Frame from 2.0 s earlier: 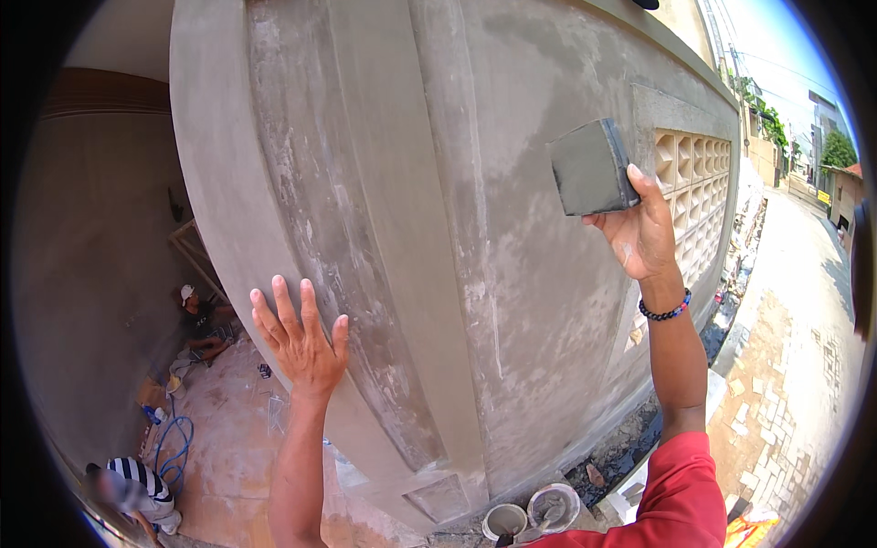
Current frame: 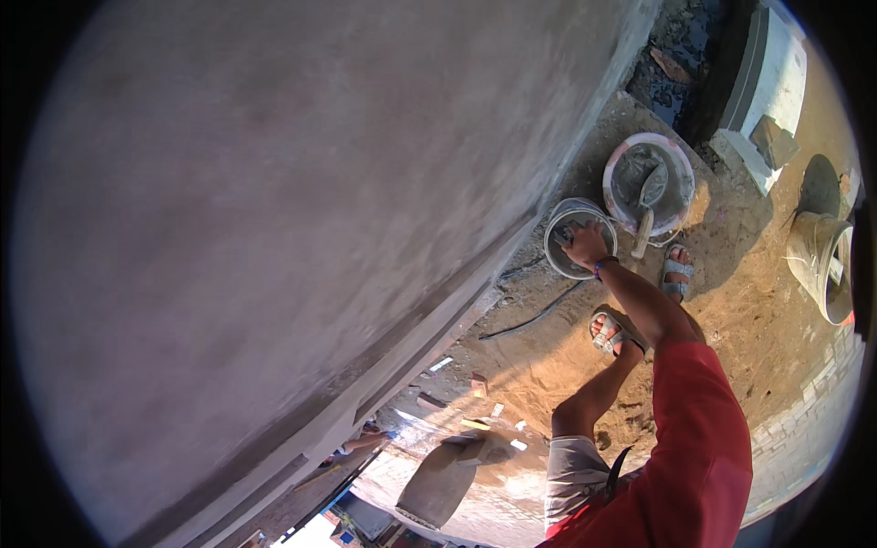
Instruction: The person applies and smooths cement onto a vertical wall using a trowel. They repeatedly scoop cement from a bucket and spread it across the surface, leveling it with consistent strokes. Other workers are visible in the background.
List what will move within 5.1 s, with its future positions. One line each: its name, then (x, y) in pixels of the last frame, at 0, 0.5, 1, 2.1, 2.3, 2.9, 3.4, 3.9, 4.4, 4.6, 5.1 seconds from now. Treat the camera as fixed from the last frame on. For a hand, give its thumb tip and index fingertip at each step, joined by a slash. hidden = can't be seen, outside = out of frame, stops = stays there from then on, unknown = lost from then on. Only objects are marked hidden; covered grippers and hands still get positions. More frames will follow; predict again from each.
dark rectangular sponge float: (566, 234) (618, 198) hidden hidden hidden hidden hidden hidden hidden hidden hidden
right hand: (569, 243)/(574, 228) (743, 178)/(718, 177) unknown

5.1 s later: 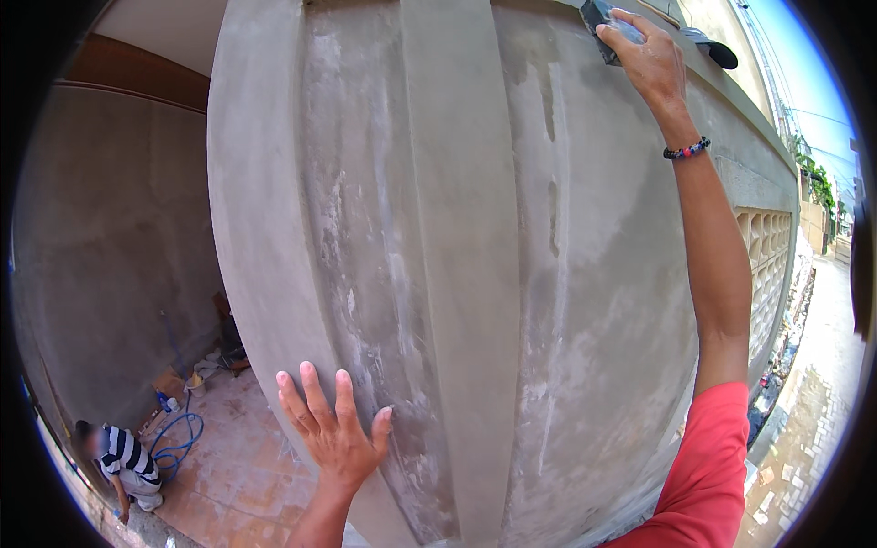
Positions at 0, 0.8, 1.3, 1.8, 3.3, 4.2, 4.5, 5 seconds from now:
dark rectangular sponge float: (607, 29) (646, 50) (563, 16) (610, 28) (641, 2) outside outside (649, 8)
right hand: (610, 26)/(624, 12) (636, 44)/(651, 36) (557, 12)/(574, 5) (603, 26)/(615, 15) outside outside outside outside

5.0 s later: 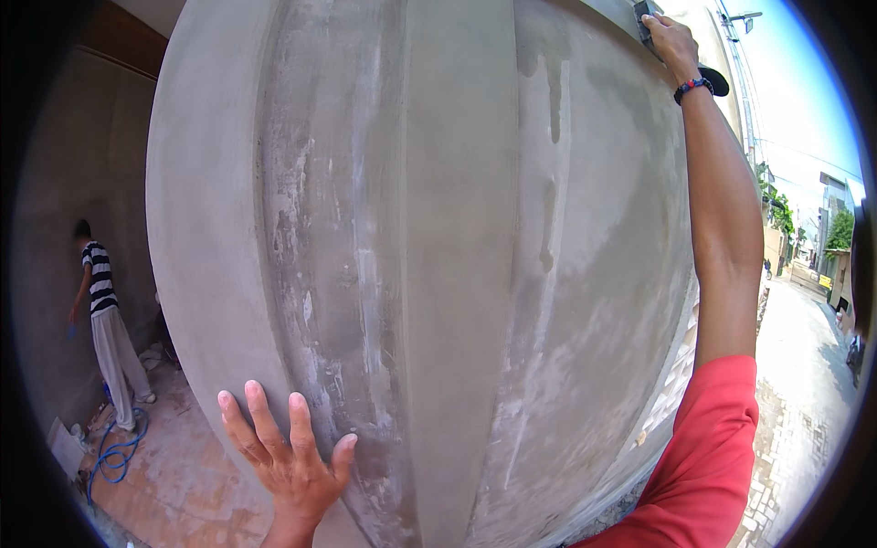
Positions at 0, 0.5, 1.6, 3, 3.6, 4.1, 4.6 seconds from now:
dark rectangular sponge float: (648, 23) (622, 14) outside (666, 37) (633, 9) (665, 28) (656, 26)
left hand: (345, 436)/(296, 393) (346, 441)/(298, 397) (358, 442)/(315, 394) (350, 447)/(311, 399) (308, 444)/(235, 409) (298, 432)/(229, 400) (304, 431)/(232, 396)
right hand: (643, 14)/(653, 11) (620, 5)/outside outside (659, 26)/(667, 24) outside (662, 16)/(669, 10) (654, 15)/(663, 11)

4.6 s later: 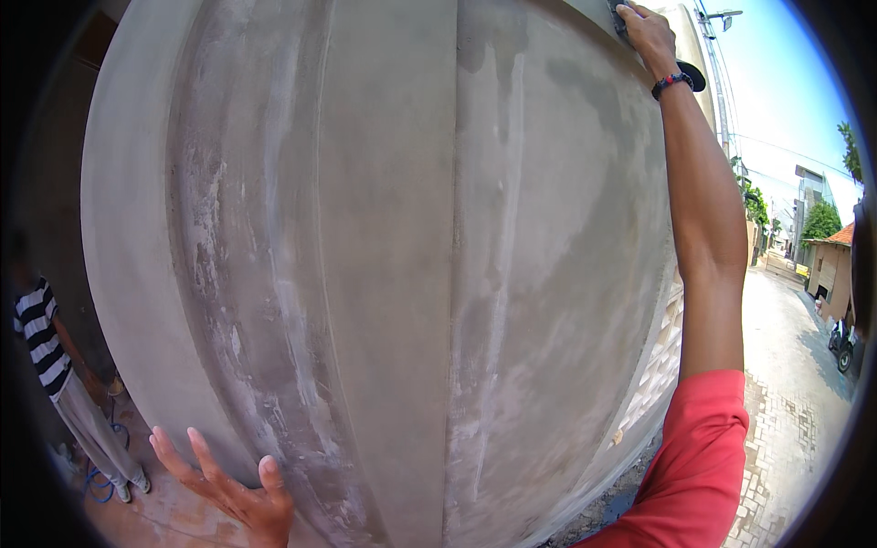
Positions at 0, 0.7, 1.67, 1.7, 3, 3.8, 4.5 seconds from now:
dark rectangular sponge float: (621, 19) (619, 74) (568, 36) (570, 35) (498, 119) (478, 474) (485, 444)
right hand: (619, 8)/(629, 4) (616, 72)/(629, 64) (563, 36)/(582, 25) (561, 35)/(580, 24) (472, 150)/(493, 103) (465, 489)/(473, 473) (458, 470)/(479, 448)

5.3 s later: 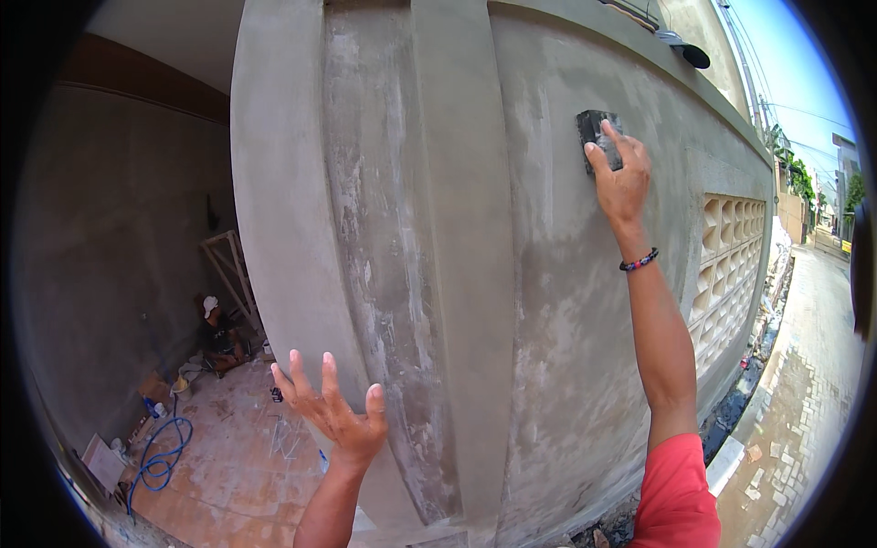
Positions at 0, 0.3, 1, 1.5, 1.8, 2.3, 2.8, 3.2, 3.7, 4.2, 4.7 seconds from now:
dark rectangular sponge float: (599, 140) outside outside outside (603, 13) (612, 13) (635, 21) (619, 6) (621, 12) (580, 6) outside
left hand: (371, 388)/(325, 356) (377, 388)/(333, 356) (375, 407)/(333, 372) (375, 401)/(322, 369) (368, 407)/(313, 372) (364, 408)/(312, 375) (345, 404)/(291, 376) (363, 404)/(313, 370) (364, 403)/(317, 369) (365, 405)/(321, 372) (369, 410)/(320, 376)
right hand: (590, 149)/(606, 126) outside outside outside (595, 10)/(605, 1) (613, 19)/(613, 8) (632, 20)/(635, 13) outside (608, 3)/outside (582, 7)/outside outside

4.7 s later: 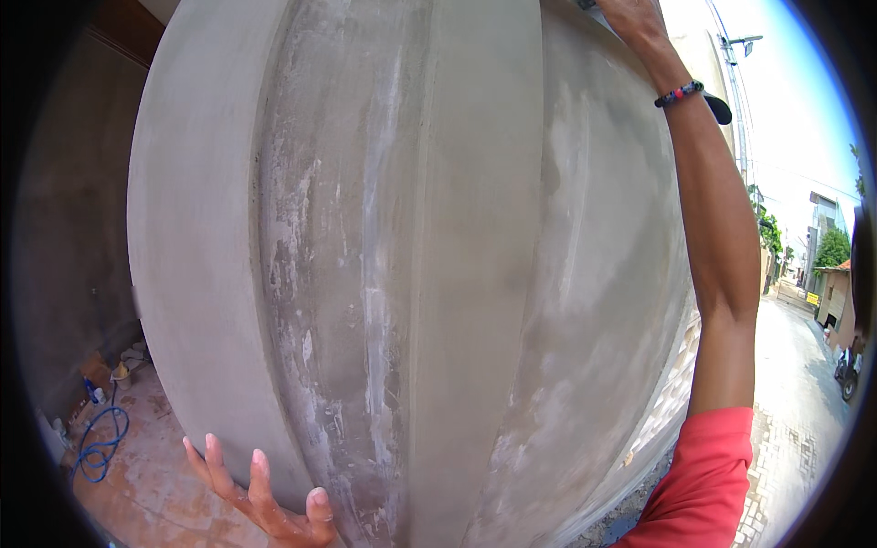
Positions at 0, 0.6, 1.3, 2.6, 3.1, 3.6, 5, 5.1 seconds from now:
dark rectangular sponge float: (586, 4) (634, 15) (638, 13) outside outside (623, 7) (621, 35) (617, 31)
left hand: (315, 494)/(253, 452) (317, 493)/(268, 450) (314, 491)/(264, 448) (319, 478)/(274, 438) (325, 482)/(282, 444) (336, 485)/(291, 444) (308, 482)/(250, 440) (306, 485)/(250, 448)
right hand: outside (621, 10)/(626, 0) (633, 7)/outside outside outside (618, 3)/outside (626, 39)/(630, 20) outside

